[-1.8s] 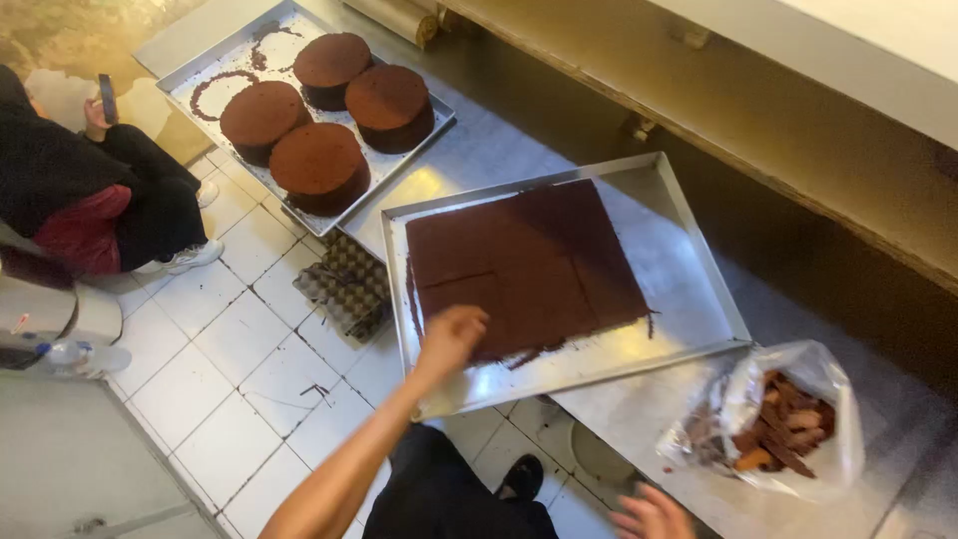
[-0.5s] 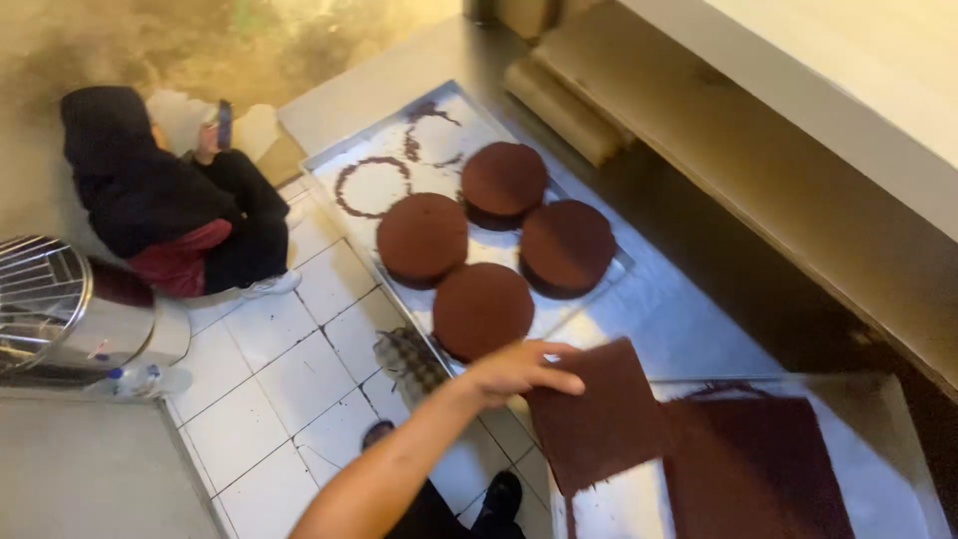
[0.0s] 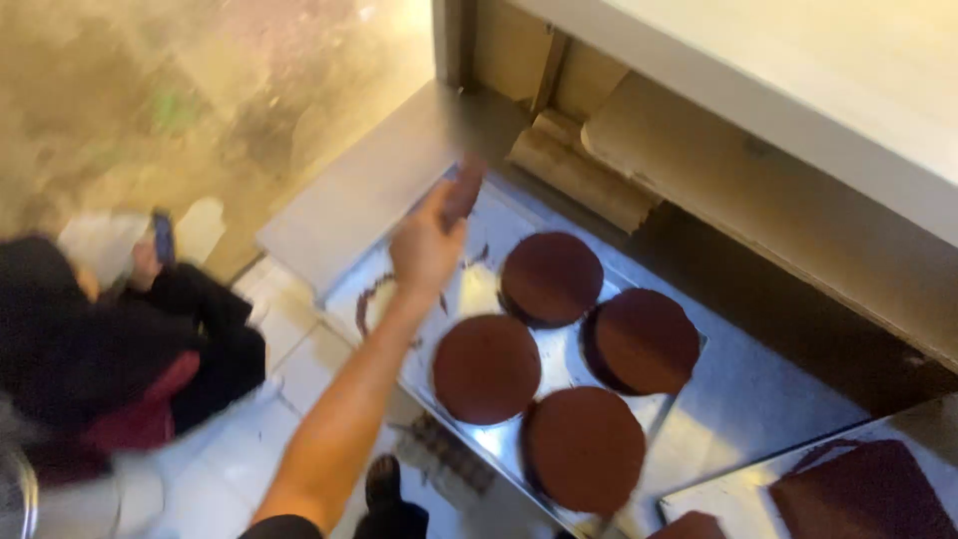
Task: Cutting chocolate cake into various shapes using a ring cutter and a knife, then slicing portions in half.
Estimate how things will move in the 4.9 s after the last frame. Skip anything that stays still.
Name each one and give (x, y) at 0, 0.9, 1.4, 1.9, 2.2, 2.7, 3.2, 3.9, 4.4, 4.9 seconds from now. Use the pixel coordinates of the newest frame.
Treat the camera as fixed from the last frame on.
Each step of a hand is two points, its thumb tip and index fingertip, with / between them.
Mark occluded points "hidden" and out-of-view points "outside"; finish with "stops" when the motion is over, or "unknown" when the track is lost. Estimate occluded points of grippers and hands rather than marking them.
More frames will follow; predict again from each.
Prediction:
metal baking tray for sheet cake: (838, 502) (838, 502) (838, 502) (838, 502) outside outside stops
light brown square cake slice: (463, 192) (475, 223) (475, 223) (475, 223) (475, 223) (475, 223) (475, 223) hidden hidden hidden
light brown square cake slice: hidden (401, 273) (422, 299) (398, 295) stops
dark square chocolate cake slice: hidden hidden hidden outside outside outside (819, 516) (479, 214) (477, 216) (484, 229)
left hand: (469, 226)/(458, 191) (360, 284)/(371, 270) (390, 297)/(402, 275) (452, 322)/(466, 310) (657, 534)/(669, 518) outside (694, 484)/(700, 438) (451, 222)/(453, 209) (442, 221)/(450, 213) (525, 278)/(539, 270)

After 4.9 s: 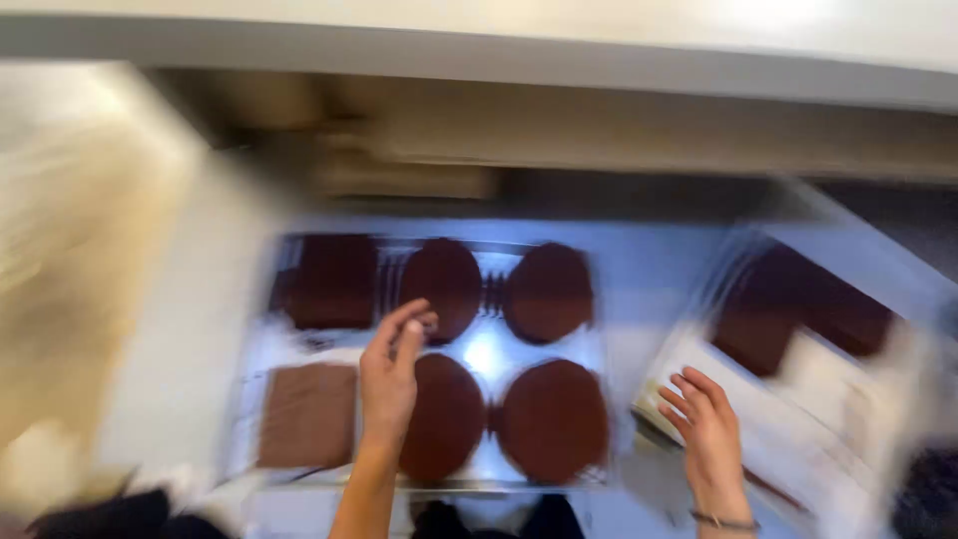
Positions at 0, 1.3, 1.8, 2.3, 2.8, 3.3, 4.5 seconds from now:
dark square chocolate cake slice: (753, 332) (576, 376) (351, 408) (354, 407) stops
left hand: (420, 328)/(428, 306) (533, 404)/(511, 369) (310, 408)/(312, 391) (309, 425)/(317, 403) (306, 434)/(315, 409) (301, 438)/(299, 411) (322, 478)/(308, 458)
right hand: (689, 387)/(685, 370) (636, 378)/(615, 351) (384, 420)/(403, 384) (388, 429)/(407, 395) (392, 431)/(410, 400) (398, 451)/(421, 406) (415, 370)/(432, 340)

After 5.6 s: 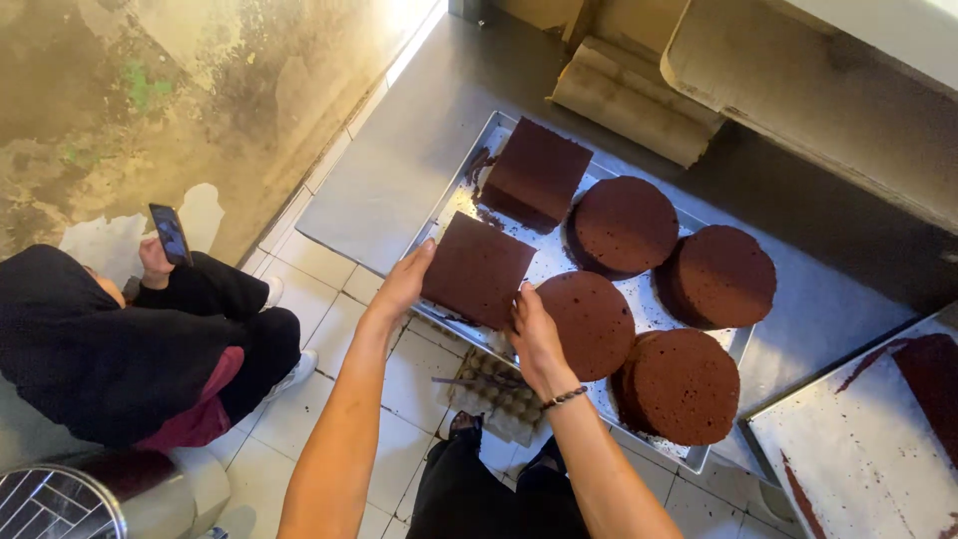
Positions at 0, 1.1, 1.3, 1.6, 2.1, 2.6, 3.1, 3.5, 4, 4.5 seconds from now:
dark square chocolate cake slice: (536, 171) (539, 171) (538, 171) (537, 169) (559, 179) (541, 179) (545, 170) (543, 168) (550, 221) (550, 221)
left hand: (434, 244)/(436, 246) (502, 164)/(495, 169) (501, 165)/(495, 172) (494, 159)/(489, 165) (408, 152)/(425, 154) (496, 152)/(492, 153) (527, 142)/(510, 154) (512, 139)/(502, 150) (403, 259)/(400, 234) (563, 361)/(571, 320)
right hand: (528, 283)/(526, 285) (580, 198)/(570, 218) (573, 197)/(570, 223) (567, 203)/(575, 217) (499, 178)/(514, 151) (609, 148)/(616, 161) (594, 160)/(589, 189) (594, 166)/(589, 196) (584, 317)/(576, 298) (695, 492)/(691, 454)

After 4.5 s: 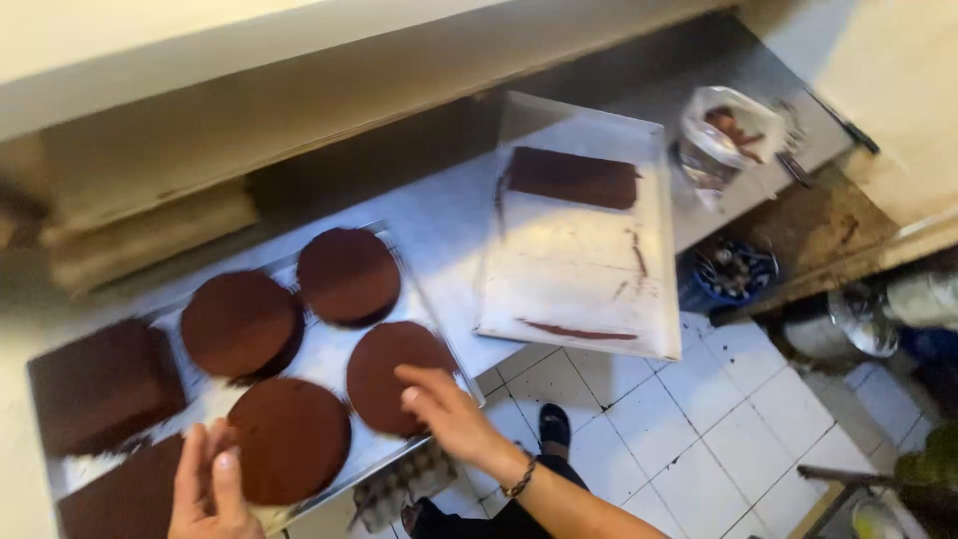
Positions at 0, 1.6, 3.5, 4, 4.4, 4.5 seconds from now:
left hand: (228, 464)/(199, 434) (677, 201)/(650, 180) unknown
right hand: (413, 397)/(403, 372) (703, 243)/(692, 242) outside outside outside outside

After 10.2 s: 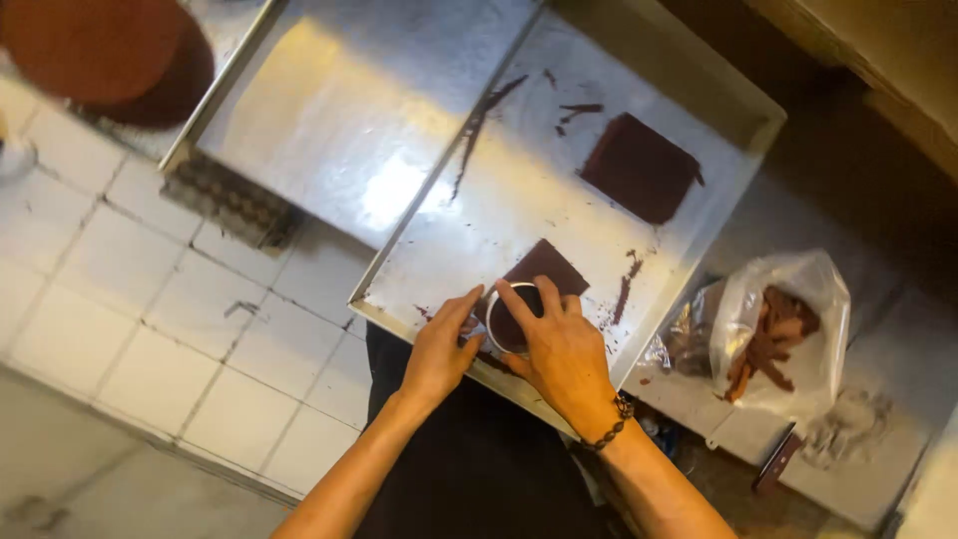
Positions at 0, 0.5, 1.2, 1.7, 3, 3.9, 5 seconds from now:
metal ring cutter: (518, 317) (525, 317) (525, 314) (529, 312) (550, 308) (550, 306) (591, 354)
left hand: (480, 343)/(481, 287) (487, 327)/(491, 306) (483, 324)/(487, 315) (502, 267)/(511, 236) (562, 260)/(563, 242) (561, 258)/(563, 239) (560, 311)/(593, 307)
right hand: (512, 364)/(504, 287) (524, 361)/(513, 291) (523, 357)/(516, 290) (542, 355)/(508, 294) (539, 346)/(535, 280) (541, 344)/(528, 280) (579, 385)/(601, 368)

